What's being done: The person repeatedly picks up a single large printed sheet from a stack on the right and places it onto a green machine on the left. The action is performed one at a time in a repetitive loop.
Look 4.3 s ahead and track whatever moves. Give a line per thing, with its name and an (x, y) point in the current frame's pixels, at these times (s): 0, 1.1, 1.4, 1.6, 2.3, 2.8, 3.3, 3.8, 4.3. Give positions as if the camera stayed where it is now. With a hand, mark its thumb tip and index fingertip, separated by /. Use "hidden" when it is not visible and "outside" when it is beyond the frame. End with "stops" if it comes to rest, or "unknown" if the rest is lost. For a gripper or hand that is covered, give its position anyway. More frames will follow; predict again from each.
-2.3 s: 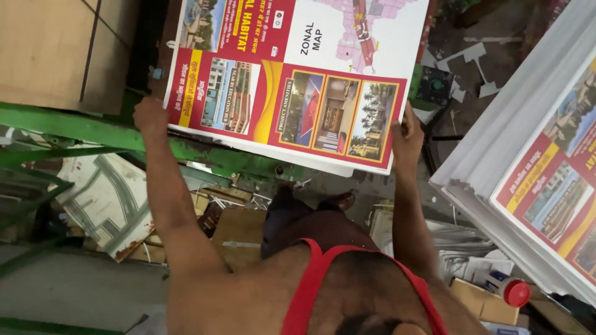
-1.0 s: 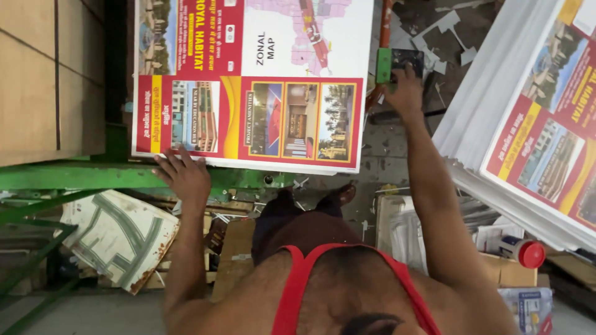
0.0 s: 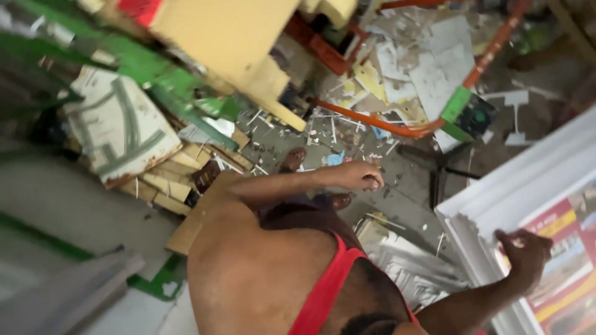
large red printed brochure sheet: (563, 265) (531, 277) (525, 273) (525, 271) (542, 288) (543, 245) (484, 173) (381, 75) (344, 55)
left hand: (376, 185)/(380, 187) (506, 235)/(512, 237) (511, 231)/(508, 235) (509, 232)/(512, 231) (527, 240)/(525, 230) (491, 180)/(499, 173) (372, 82)/(386, 68) (235, 64)/(239, 53) (210, 53)/(208, 52)
right hand: (498, 237)/(511, 245) (514, 231)/(523, 235) (512, 228)/(521, 233) (516, 229)/(522, 234) (544, 238)/(542, 238) outside (479, 304)/(489, 301) (448, 167)/(471, 161) (416, 133)/(433, 125)

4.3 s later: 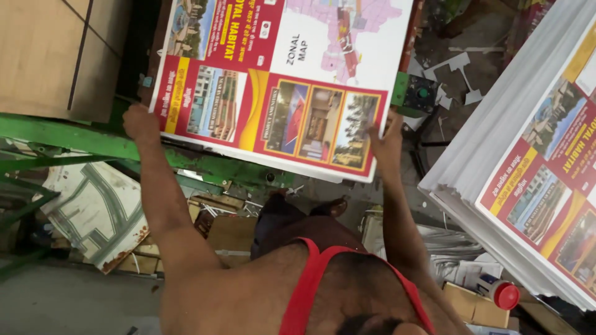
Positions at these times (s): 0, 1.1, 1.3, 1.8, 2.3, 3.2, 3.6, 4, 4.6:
large red printed brochure sheet: (279, 65) (277, 56) (274, 56) (253, 32) stops
large red printed brochure sheet: (554, 172) (554, 172) (554, 172) (554, 172) outside outside outside (593, 215) (533, 193)
left hand: (147, 112)/(144, 112) (224, 143)/(201, 131) (225, 147)/(203, 133) (381, 238)/(391, 236) (420, 200)/(425, 193) (517, 195)/(513, 195) (493, 200)/(496, 185) (426, 196)/(429, 183) (391, 183)/(399, 165)
right hand: (371, 124)/(384, 111) (395, 111)/(414, 94) (397, 108)/(414, 96) (448, 167)/(463, 155) (493, 204)/(505, 207) (519, 187)/(519, 185) (559, 284)/(561, 282) (507, 305)/(503, 284) outside/(523, 324)

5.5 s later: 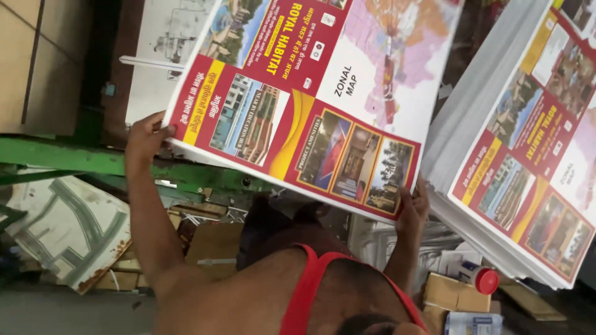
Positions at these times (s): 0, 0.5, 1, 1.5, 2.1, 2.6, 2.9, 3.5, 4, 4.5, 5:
large red printed brochure sheet: (317, 84) (249, 48) (247, 60) (424, 78) stops
large red printed brochure sheet: (545, 158) (545, 158) (545, 158) (545, 158) (545, 158) (582, 224) (573, 231) (595, 229) outside (522, 185) (501, 178)
left hand: (172, 127)/(170, 108) (126, 115)/(113, 108) (115, 114)/(101, 109) (238, 160)/(240, 159) (372, 220)/(380, 221) (395, 198)/(400, 199) (411, 203)/(413, 205) (486, 187)/(484, 182) (499, 200)/(501, 176) (391, 187)/(389, 156) (357, 163)/(366, 145)
right hand: (403, 188)/(416, 172) (354, 116)/(368, 94) (370, 99)/(376, 93) (377, 104)/(390, 89) (484, 156)/(500, 151) (474, 184)/(483, 185) (474, 179)/(484, 177) (482, 174)/(488, 171) (532, 257)/(536, 254) (509, 295)/(508, 298) (497, 287)/(493, 278)

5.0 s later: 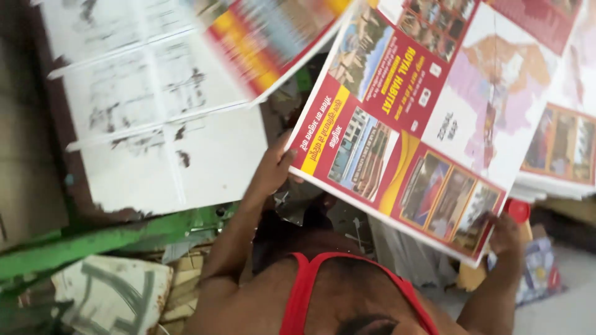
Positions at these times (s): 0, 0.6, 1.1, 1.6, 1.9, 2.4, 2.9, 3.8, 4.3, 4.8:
large red printed brochure sheet: (438, 112) (257, 94) (201, 90) (192, 94) (183, 98) (176, 83) stops
large red printed brochure sheet: (563, 121) (563, 121) (563, 121) (563, 121) (563, 121) (563, 121) (563, 121) (493, 117) (497, 115) (525, 108)
left hand: (293, 151)/(297, 131) (111, 196)/(100, 177) (102, 180)/(87, 181) (98, 188)/(79, 190) (127, 189)/(104, 177) (275, 174)/(278, 161) (346, 174)/(354, 171) (398, 139)/(403, 138) (408, 123)/(413, 121) (451, 102)/(449, 95)
right hand: (504, 218)/(498, 210) (376, 146)/(379, 136) (289, 107)/(291, 83) (302, 99)/(300, 89) (322, 93)/(326, 72) (323, 89)/(321, 71) (433, 124)/(450, 117) (430, 126)/(437, 106) (434, 118)/(439, 106) (443, 118)/(452, 94)

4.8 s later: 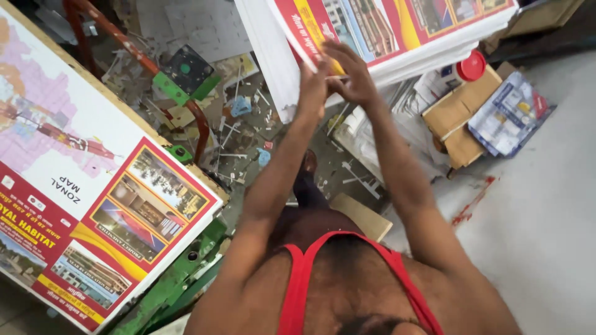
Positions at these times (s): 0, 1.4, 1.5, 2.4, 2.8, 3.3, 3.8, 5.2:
large red printed brochure sheet: (400, 23) (193, 162) (133, 194) (45, 252) (39, 247) (33, 257) (36, 253) (69, 242)
left hand: (326, 61)/(323, 51) (108, 271)/(97, 249) (89, 302)/(74, 288) (73, 330)/(75, 330) (68, 329)/(65, 329) outside outside/(60, 334) (116, 311)/(87, 332)
right hand: (321, 91)/(315, 61) (378, 147)/(380, 129) (345, 151)/(346, 131) (125, 194)/(106, 156) (131, 191)/(106, 159) (116, 192)/(104, 183) (139, 175)/(142, 168) (179, 134)/(176, 108)

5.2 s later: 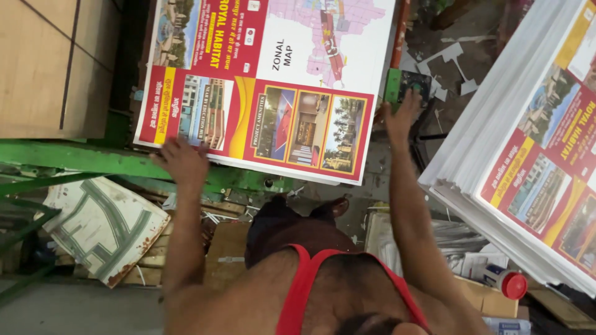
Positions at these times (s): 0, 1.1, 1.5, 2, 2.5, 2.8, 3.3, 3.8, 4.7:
large red printed brochure sheet: (261, 74) hidden hidden hidden hidden (389, 96) (389, 96) (389, 96) hidden
large red printed brochure sheet: (554, 158) (554, 158) (554, 158) (554, 158) outside outside outside outside outside
left hand: (203, 145)/(174, 134) (246, 200)/(242, 197) (423, 186)/(427, 181) (470, 179)/(471, 179) (489, 181)/(487, 183) (487, 180)/(486, 175) (483, 177)/(484, 174) (481, 175)/(475, 174) (423, 147)/(426, 143)
right hand: (389, 103)/(411, 89) (478, 186)/(493, 186) (482, 203)/(511, 170) (479, 197)/(487, 173) (503, 198)/(518, 169) (505, 195)/(517, 170) (500, 192)/(514, 170) (502, 180)/(504, 184) (535, 258)/(558, 260)

